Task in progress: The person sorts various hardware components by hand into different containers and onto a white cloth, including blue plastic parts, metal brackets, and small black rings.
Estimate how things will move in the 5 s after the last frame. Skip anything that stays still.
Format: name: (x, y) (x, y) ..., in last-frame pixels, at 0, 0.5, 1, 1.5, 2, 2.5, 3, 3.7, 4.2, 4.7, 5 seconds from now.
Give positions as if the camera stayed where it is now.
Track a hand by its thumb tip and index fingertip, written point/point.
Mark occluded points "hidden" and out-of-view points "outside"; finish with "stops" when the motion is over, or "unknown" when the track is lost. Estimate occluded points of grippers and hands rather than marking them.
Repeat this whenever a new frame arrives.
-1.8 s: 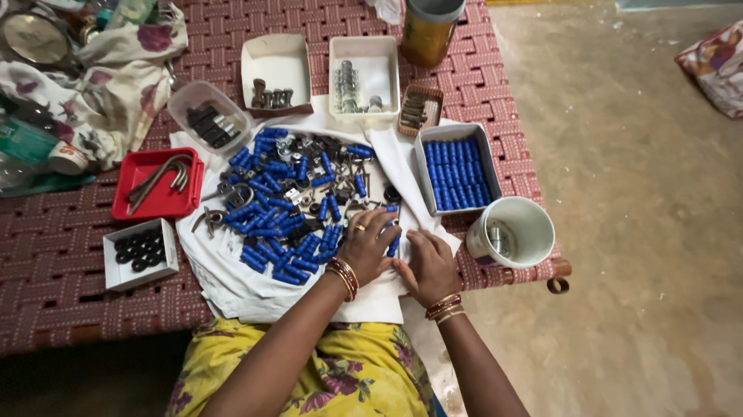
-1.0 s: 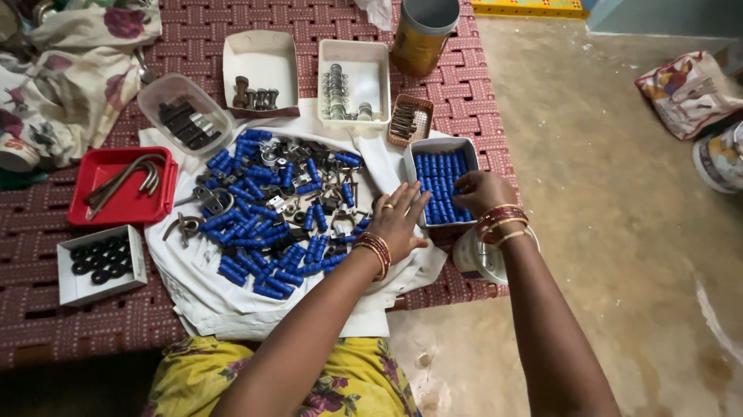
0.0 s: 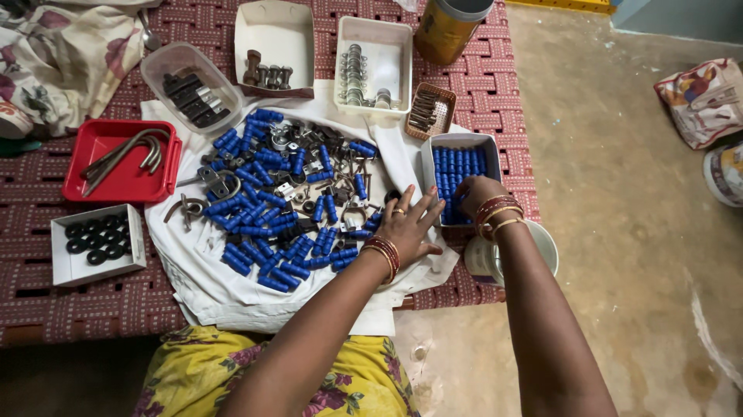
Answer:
left hand: (439, 255)/(442, 202) (425, 254)/(426, 202) (364, 257)/(365, 215) (341, 290)/(331, 244) (340, 289)/(330, 245) (339, 286)/(328, 242) (340, 284)/(312, 233) (338, 283)/(317, 235) (340, 282)/(307, 230) (339, 283)/(317, 232) (339, 282)/(320, 234)
right hand: (466, 204)/(458, 195) (457, 204)/(459, 190) (403, 263)/(405, 255) (370, 261)/(378, 233) (378, 282)/(375, 261) (408, 249)/(405, 240) (348, 220)/(351, 201) (348, 246)/(352, 217) (368, 213)/(368, 185) (360, 245)/(338, 230) (370, 212)/(363, 203)

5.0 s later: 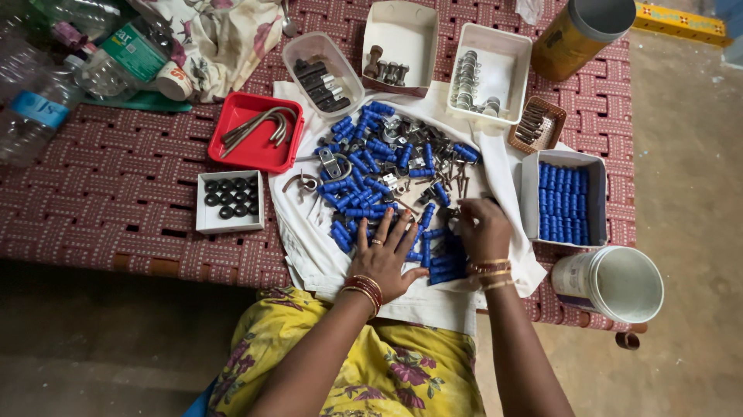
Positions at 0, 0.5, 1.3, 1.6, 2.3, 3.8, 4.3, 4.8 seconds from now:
thin rusty nail: hidden (464, 189) (516, 219) (540, 208) (545, 140) hidden hidden hidden
left hand: (426, 272)/(415, 224) (426, 273)/(414, 224) (430, 276)/(417, 226) (474, 260)/(473, 212) (492, 212)/(498, 170) (492, 202)/(495, 175) (426, 269)/(428, 228) (417, 283)/(417, 247)
right hand: (465, 212)/(460, 202) (461, 195)/(467, 178) (537, 223)/(536, 216) (555, 216)/(561, 208) (562, 141)/(560, 140) (520, 216)/(519, 210) (469, 276)/(481, 250) (471, 276)/(480, 251)

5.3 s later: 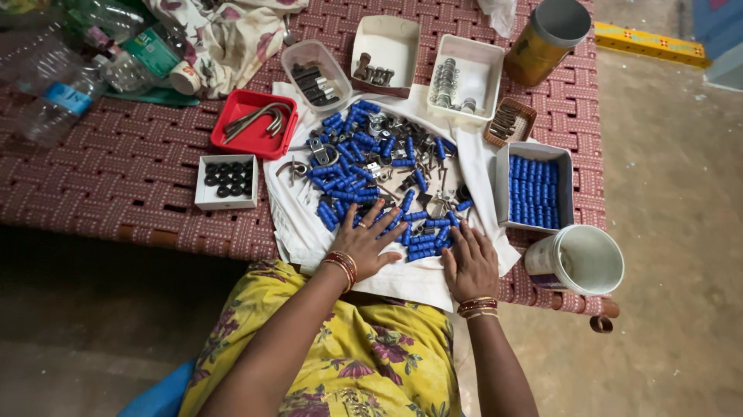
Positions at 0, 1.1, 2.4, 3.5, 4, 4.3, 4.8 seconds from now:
blue ribbed plastic plug: hidden hidden (455, 239) (550, 189) (534, 204) stops
left hand: (399, 257)/(405, 224) (420, 264)/(421, 250) (445, 239)/(450, 219) (494, 237)/(503, 201) stops
right hand: (445, 249)/(455, 227) (445, 250)/(456, 223) (452, 248)/(464, 235) (554, 196)/(549, 182) (541, 209)/(536, 203) (543, 209)/(532, 203) (543, 210)/(529, 204)

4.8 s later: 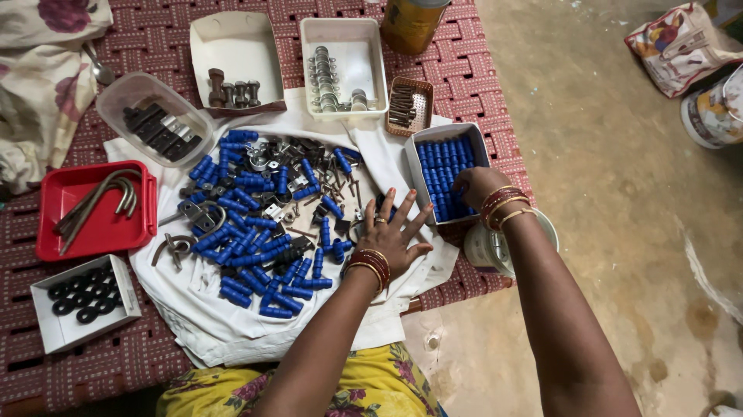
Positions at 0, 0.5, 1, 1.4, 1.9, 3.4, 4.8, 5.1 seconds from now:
left hand: (430, 250)/(432, 207) (431, 250)/(432, 208) (415, 239)/(419, 212) (377, 265)/(380, 236) (284, 285)/(247, 248) (302, 282)/(298, 250) (309, 269)/(309, 267) (317, 276)/(308, 263)
right hand: (472, 193)/(456, 188) (451, 182)/(447, 171) (404, 277)/(414, 249) (393, 279)/(398, 250) (381, 282)/(393, 246) (381, 281)/(395, 247) (380, 281)/(391, 247) (379, 283)/(388, 248)

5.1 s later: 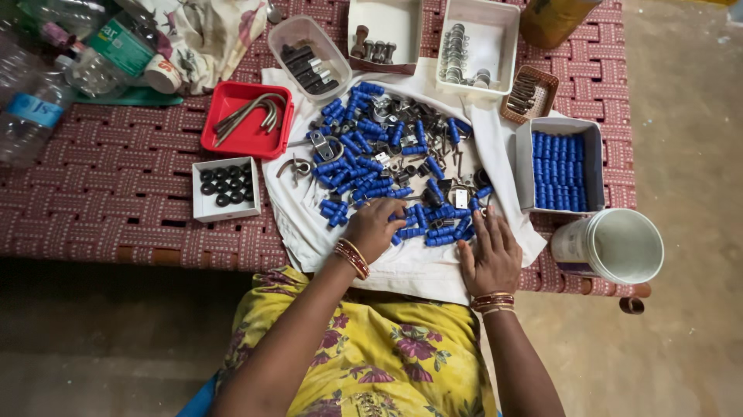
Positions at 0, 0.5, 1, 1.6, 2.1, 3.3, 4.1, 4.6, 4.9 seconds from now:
small black ring: (395, 217) (377, 207) (327, 184) (296, 178) (273, 174) (194, 195) (199, 190) (205, 195) (211, 195)
left hand: (405, 221)/(401, 206) (383, 214)/(376, 190) (330, 195)/(331, 171) (254, 182)/(246, 152) (176, 173)/(163, 158) (181, 187)/(173, 173) (184, 191)/(177, 177) (189, 195)/(178, 179) (190, 195)/(181, 181)
right hand: (461, 240)/(477, 211) (455, 239)/(486, 210) (369, 199)/(369, 186) (304, 184)/(302, 169) (281, 178)/(277, 166) (196, 203)/(189, 185) (207, 201)/(201, 177) (199, 207)/(195, 176) (207, 204)/(201, 176)

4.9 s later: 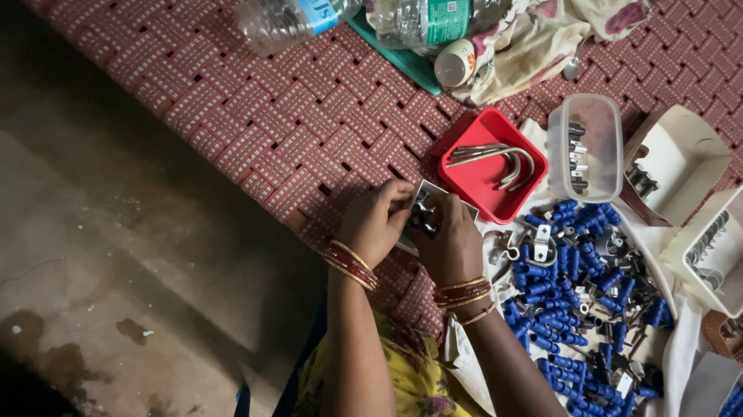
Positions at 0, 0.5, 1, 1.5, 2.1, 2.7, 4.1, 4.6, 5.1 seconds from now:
left hand: (408, 211)/(409, 188) (415, 200)/(418, 180) (425, 217)/(435, 185) (456, 219)/(461, 186) (525, 265)/(540, 233) (572, 362)/(601, 338) outside/(639, 415) (616, 394)/(657, 382) (610, 382)/(624, 368)
right hand: (414, 228)/(435, 204) (485, 265)/(493, 244) (468, 302)/(473, 270) (512, 315)/(525, 287) (533, 317)/(544, 288) (612, 400)/(649, 387) outside outside outside

